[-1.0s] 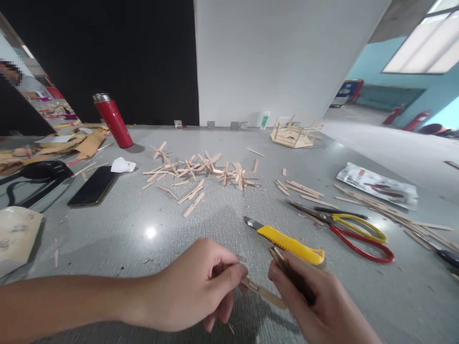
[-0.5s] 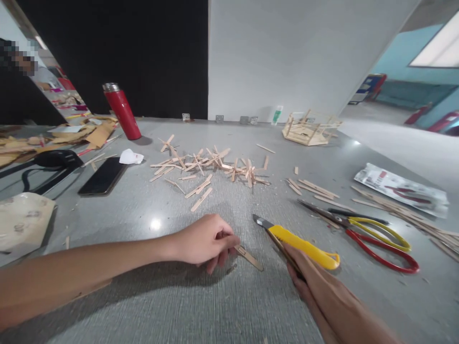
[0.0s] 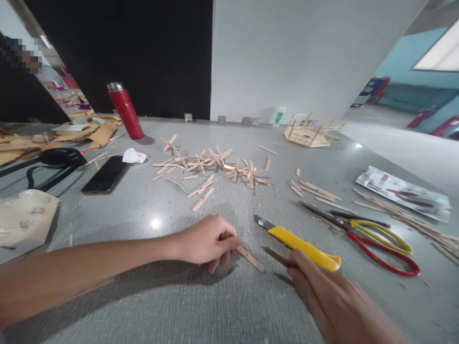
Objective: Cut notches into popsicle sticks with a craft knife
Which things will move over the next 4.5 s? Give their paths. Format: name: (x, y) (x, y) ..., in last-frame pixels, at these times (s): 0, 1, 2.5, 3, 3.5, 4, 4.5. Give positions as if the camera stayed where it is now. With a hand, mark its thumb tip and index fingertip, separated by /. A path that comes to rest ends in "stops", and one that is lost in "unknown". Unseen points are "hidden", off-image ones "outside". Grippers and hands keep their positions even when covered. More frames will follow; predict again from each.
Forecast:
slim gold craft knife: (289, 265) (285, 277) (277, 274) (277, 274) (267, 272) (258, 268) (256, 266)
left hand: (247, 241)/(231, 258) (246, 246)/(227, 264) (242, 250)/(229, 266) stops
right hand: (295, 268)/(289, 275) (299, 294)/(258, 249) (293, 293)/(266, 271) (290, 289)/(266, 270) (295, 292)/(267, 275) (291, 290)/(262, 271) (287, 285)/(264, 273)

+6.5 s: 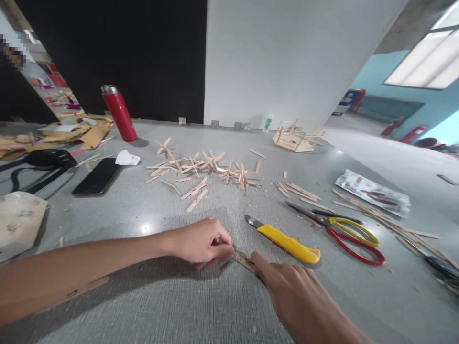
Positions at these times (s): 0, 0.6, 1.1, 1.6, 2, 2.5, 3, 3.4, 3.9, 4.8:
slim gold craft knife: (257, 270) (254, 261) (252, 260) (251, 259) (249, 258) (252, 258) (252, 269) (266, 274) (247, 260) (249, 264)
left hand: (232, 252)/(218, 263) (237, 251)/(222, 264) (236, 256)/(217, 263) (235, 254)/(216, 261) (237, 255)/(216, 263) (237, 255)/(217, 264) (237, 260)/(219, 267) stops
right hand: (273, 279)/(256, 277) (276, 276)/(259, 274) (283, 286)/(252, 255) (282, 287)/(253, 253) (278, 288)/(252, 254) (276, 275)/(254, 268) (277, 281)/(247, 266) (284, 291)/(250, 259) (272, 272)/(257, 278) (281, 287)/(251, 263)

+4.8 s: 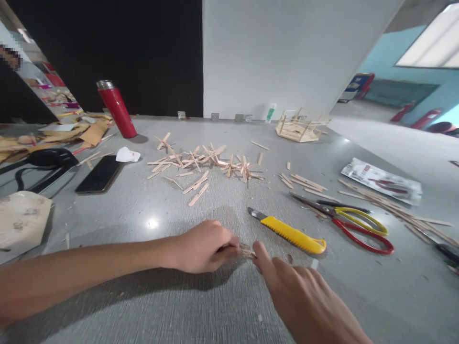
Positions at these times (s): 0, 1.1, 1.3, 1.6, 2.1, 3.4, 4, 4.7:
notched popsicle stick: (245, 252) (243, 253) (246, 254) (255, 249) (249, 249) (242, 250) stops
slim gold craft knife: (254, 256) (248, 249) (254, 249) (295, 261) (270, 252) (273, 269) (259, 259) (249, 250)
left hand: (239, 254)/(221, 258) (238, 252)/(224, 261) (237, 249)/(225, 260) (251, 249)/(251, 258) (250, 253)/(242, 265) (240, 250)/(232, 263) (245, 247)/(228, 262) (245, 249)/(230, 261)
right hand: (287, 279)/(255, 255) (260, 260)/(257, 264) (262, 252)/(260, 257) (266, 255)/(265, 258) (286, 263)/(261, 247) (276, 270)/(250, 245) (277, 274)/(252, 247) (286, 275)/(252, 249)

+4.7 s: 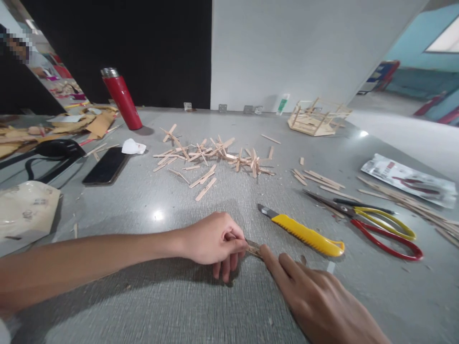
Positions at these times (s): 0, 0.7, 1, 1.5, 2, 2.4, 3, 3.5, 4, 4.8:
slim gold craft knife: (260, 249) (258, 247) (257, 246) (273, 260) (271, 252) (296, 267) (295, 264) (294, 268) (302, 265) (274, 253)
left hand: (256, 249)/(240, 261) (261, 252)/(239, 263) (261, 252)/(238, 262) (259, 251)/(239, 261) (257, 250)/(245, 260) (249, 256)/(246, 268) (250, 256)/(240, 269) (249, 255)/(241, 268) (250, 254)/(244, 268) (254, 256)/(240, 266)
right hand: (302, 279)/(263, 249) (299, 277)/(261, 247) (299, 277)/(262, 246) (294, 280)/(263, 249) (280, 265)/(266, 245) (267, 256)/(262, 254) (275, 260)/(269, 235) (270, 256)/(281, 272) (287, 267)/(273, 266) (278, 259)/(278, 267)

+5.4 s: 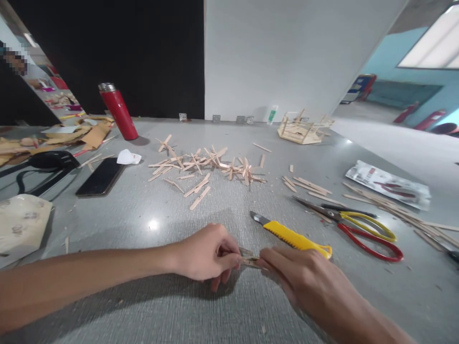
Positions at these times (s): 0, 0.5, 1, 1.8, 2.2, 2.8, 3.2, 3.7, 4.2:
slim gold craft knife: (261, 260) (261, 265) (287, 269) (260, 265) (278, 262) (258, 260) (257, 258) (255, 257) (285, 269)
left hand: (242, 263)/(233, 277) (243, 265)/(235, 277) (241, 261)/(233, 274) (240, 261)/(231, 276) (239, 264)/(232, 277) (246, 264)/(235, 276) (251, 253)/(236, 268) (250, 249)/(233, 265) (248, 250)/(232, 266)
right hand: (265, 262)/(270, 278) (262, 264)/(270, 278) (281, 269)/(268, 280) (258, 263)/(270, 279) (256, 258)/(276, 276) (260, 261)/(270, 278) (279, 272)/(258, 262) (277, 270)/(254, 257) (284, 276)/(256, 254)

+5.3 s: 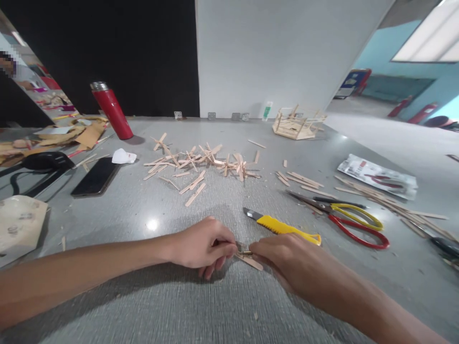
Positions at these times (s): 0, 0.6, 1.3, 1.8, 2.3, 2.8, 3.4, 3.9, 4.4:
notched popsicle stick: (243, 257) (242, 259) (243, 261) (239, 263) (239, 263) (227, 243) (252, 205) (250, 217) (238, 214)
slim gold craft knife: (250, 251) (250, 252) (247, 254) (273, 251) (276, 251) (294, 250) (290, 270) (285, 289) (285, 289)
yellow utility knife: (283, 228) (283, 228) (283, 228) (283, 228) (283, 228) (283, 228) (283, 228) (284, 220) (285, 217)
left hand: (235, 250)/(223, 264) (238, 250)/(223, 265) (239, 254)/(224, 264) (238, 253)/(224, 264) (240, 255)/(225, 265) (226, 236)/(206, 254) (230, 205)/(227, 241) (236, 209)/(228, 243) (245, 216)/(210, 241)
right hand: (260, 255)/(266, 271) (259, 258)/(258, 266) (263, 256)/(265, 272) (252, 263)/(255, 270) (260, 271)/(248, 259) (299, 248)/(281, 237) (273, 245)/(262, 241) (284, 223)/(283, 212) (285, 224)/(278, 212)

